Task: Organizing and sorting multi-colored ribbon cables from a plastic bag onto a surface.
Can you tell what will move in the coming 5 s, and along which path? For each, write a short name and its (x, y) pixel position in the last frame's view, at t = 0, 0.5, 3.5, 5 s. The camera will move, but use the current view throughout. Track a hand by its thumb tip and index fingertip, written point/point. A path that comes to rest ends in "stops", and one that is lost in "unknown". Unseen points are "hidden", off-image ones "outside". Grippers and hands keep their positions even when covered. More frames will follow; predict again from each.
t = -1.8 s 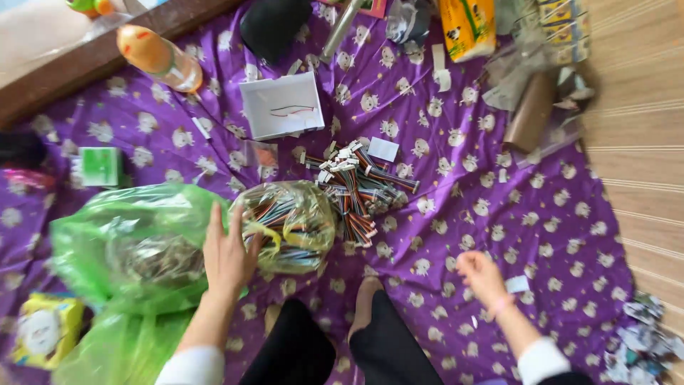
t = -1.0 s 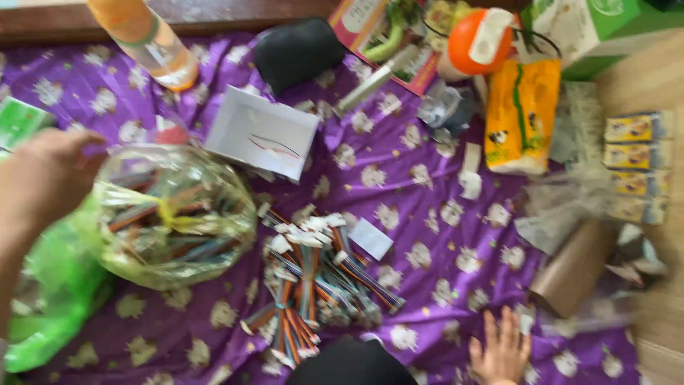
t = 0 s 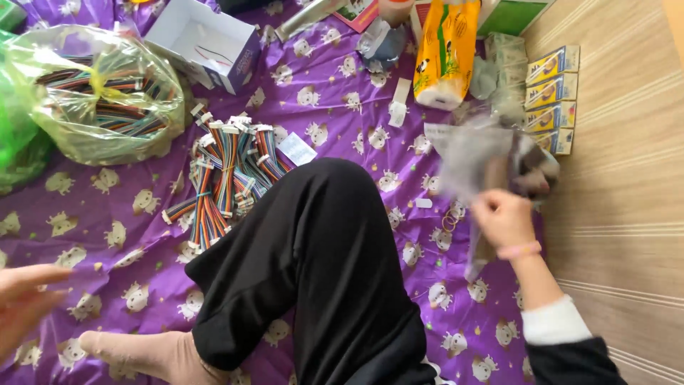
yellow plastic bag of ribbon cables: (98, 96) (98, 96) (98, 96) (76, 258)
empty clear plastic bag: (486, 176) (345, 318) (4, 303) outside
flat brown case: (498, 178) (419, 263) hidden hidden
left hand: (65, 297)/(77, 270) (164, 280)/(178, 270) (68, 248)/(32, 228) (116, 283)/(31, 250)
right hand: (479, 206)/(479, 204) (415, 141)/(408, 122) outside (152, 203)/(145, 197)

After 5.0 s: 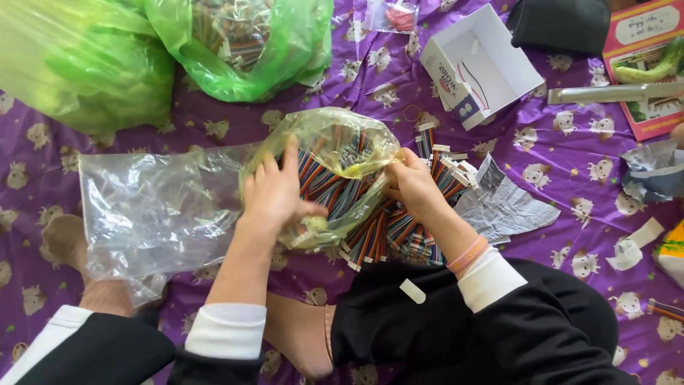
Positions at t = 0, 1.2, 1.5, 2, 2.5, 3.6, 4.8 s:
bunch of rainbow ribbon cables: hidden hidden (396, 159) (383, 188) (355, 206) (373, 190) (365, 190)
left hand: (329, 215)/(290, 141) (277, 195)/(267, 194) (369, 242)/(363, 220) (285, 226)/(265, 208) (287, 213)/(289, 201) (306, 232)/(280, 203) (344, 224)/(348, 228)
right hand: (388, 165)/(383, 155) (291, 279)/(289, 266) (363, 182)/(352, 165) (377, 185)/(342, 157) (343, 213)/(320, 208) (368, 192)/(337, 175) (354, 194)/(335, 192)

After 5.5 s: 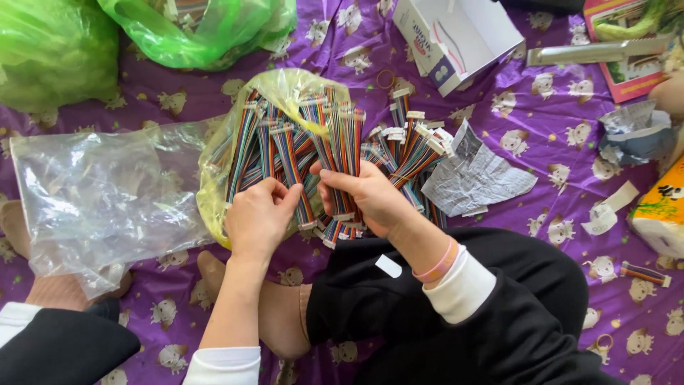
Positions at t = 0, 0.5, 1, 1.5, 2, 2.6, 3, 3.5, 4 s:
bunch of rainbow ribbon cables: (342, 163) (332, 169) (342, 172) (322, 186) (336, 171) (324, 186) (325, 182) (330, 180) (327, 185)
left hand: (301, 195)/(286, 208) (302, 201)/(312, 187) (320, 189)/(314, 204) (306, 200)/(301, 211) (262, 199)/(246, 204) (299, 192)/(292, 186) (242, 183)/(238, 179) (230, 197)/(222, 201) (303, 198)/(302, 202)
right hand: (323, 171)/(315, 170) (318, 183)/(304, 173) (330, 179)/(317, 186) (306, 181)/(305, 199) (317, 169)/(308, 169) (310, 181)/(300, 185) (310, 191)/(310, 185) (308, 181)/(305, 186) (315, 172)/(298, 185)

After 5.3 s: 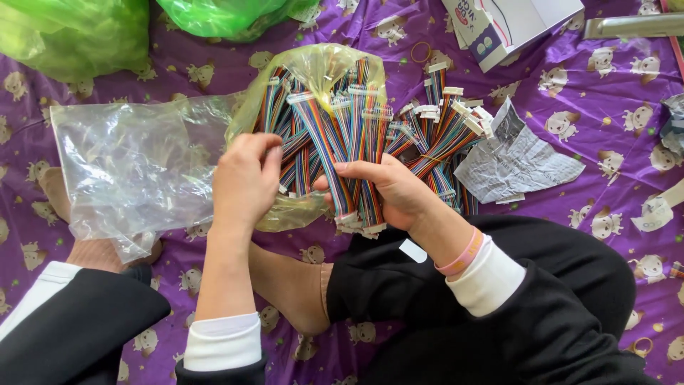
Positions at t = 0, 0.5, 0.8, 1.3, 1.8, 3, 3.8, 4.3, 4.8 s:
bunch of rainbow ribbon cables: (358, 160) (386, 145) (372, 150) (384, 147) (381, 153) (377, 152) stops
left hand: (277, 153)/(282, 144) (282, 166)/(275, 161) (296, 152)/(284, 126) (276, 153)/(276, 149) (256, 175)/(260, 173) (265, 178)/(256, 175) (288, 168)/(283, 147) (328, 166)/(322, 173) (315, 168)/(315, 175)
right hand: (341, 168)/(340, 170) (368, 150)/(359, 147) (349, 165)/(348, 158) (359, 148)/(356, 146) (358, 150)/(353, 158) (358, 152)/(350, 149) (355, 152)/(349, 146) (353, 149)/(344, 153) (354, 152)/(348, 152)

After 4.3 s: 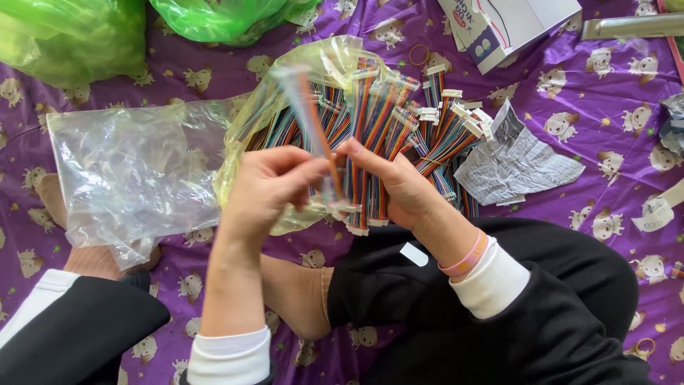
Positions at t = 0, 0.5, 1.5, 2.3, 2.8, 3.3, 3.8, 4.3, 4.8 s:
bunch of rainbow ribbon cables: (373, 148) (374, 148) (369, 149) (355, 269) (456, 186) (463, 183) (457, 185) (449, 188) (474, 180)
single rainbow ribbon cable: hidden hidden (285, 133) (293, 113) (283, 139) (278, 147) (260, 170) (256, 188) (322, 184)
left hand: (327, 166)/(322, 173) (314, 167)/(315, 174) (295, 153)/(288, 160) (335, 170)/(321, 173) (375, 200)/(369, 189) (377, 209)/(362, 214) (384, 216)/(376, 203) (391, 224)/(384, 227) (387, 213)/(383, 247)
right hand: (352, 148)/(343, 152) (353, 151)/(347, 151) (349, 164)/(342, 159) (327, 249)/(330, 273) (413, 209)/(396, 194) (419, 215)/(402, 197) (413, 218)/(401, 202) (416, 216)/(396, 202) (433, 210)/(411, 195)

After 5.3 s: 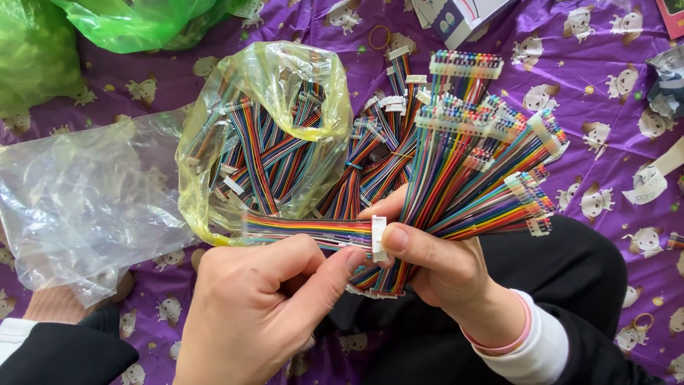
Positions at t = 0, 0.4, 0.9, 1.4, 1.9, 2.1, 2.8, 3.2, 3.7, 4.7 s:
bunch of rainbow ribbon cables: (449, 187) (433, 189) (428, 190) (420, 194) (418, 192) (410, 190) (381, 176) (382, 186) (378, 184) (377, 179)
single rainbow ribbon cable: (310, 233) (305, 247) (300, 249) (290, 248) (279, 249) (257, 215) (215, 219) (303, 221) (278, 211) (286, 212)
left hand: (346, 263)/(321, 298) (347, 269)/(327, 305) (349, 271)/(318, 312) (349, 271)/(324, 306) (354, 286)/(339, 299) (338, 260)/(338, 206) (301, 255)/(307, 215) (309, 252)/(323, 210) (308, 250)/(315, 208) (318, 239)/(325, 198)
right hand: (397, 237)/(377, 215) (392, 238)/(363, 223) (389, 238)/(358, 226) (384, 243)/(358, 229) (386, 241)/(358, 225) (371, 230)/(354, 211) (348, 210)/(334, 188) (343, 215)/(332, 194) (340, 220)/(336, 189) (343, 212)/(340, 193)

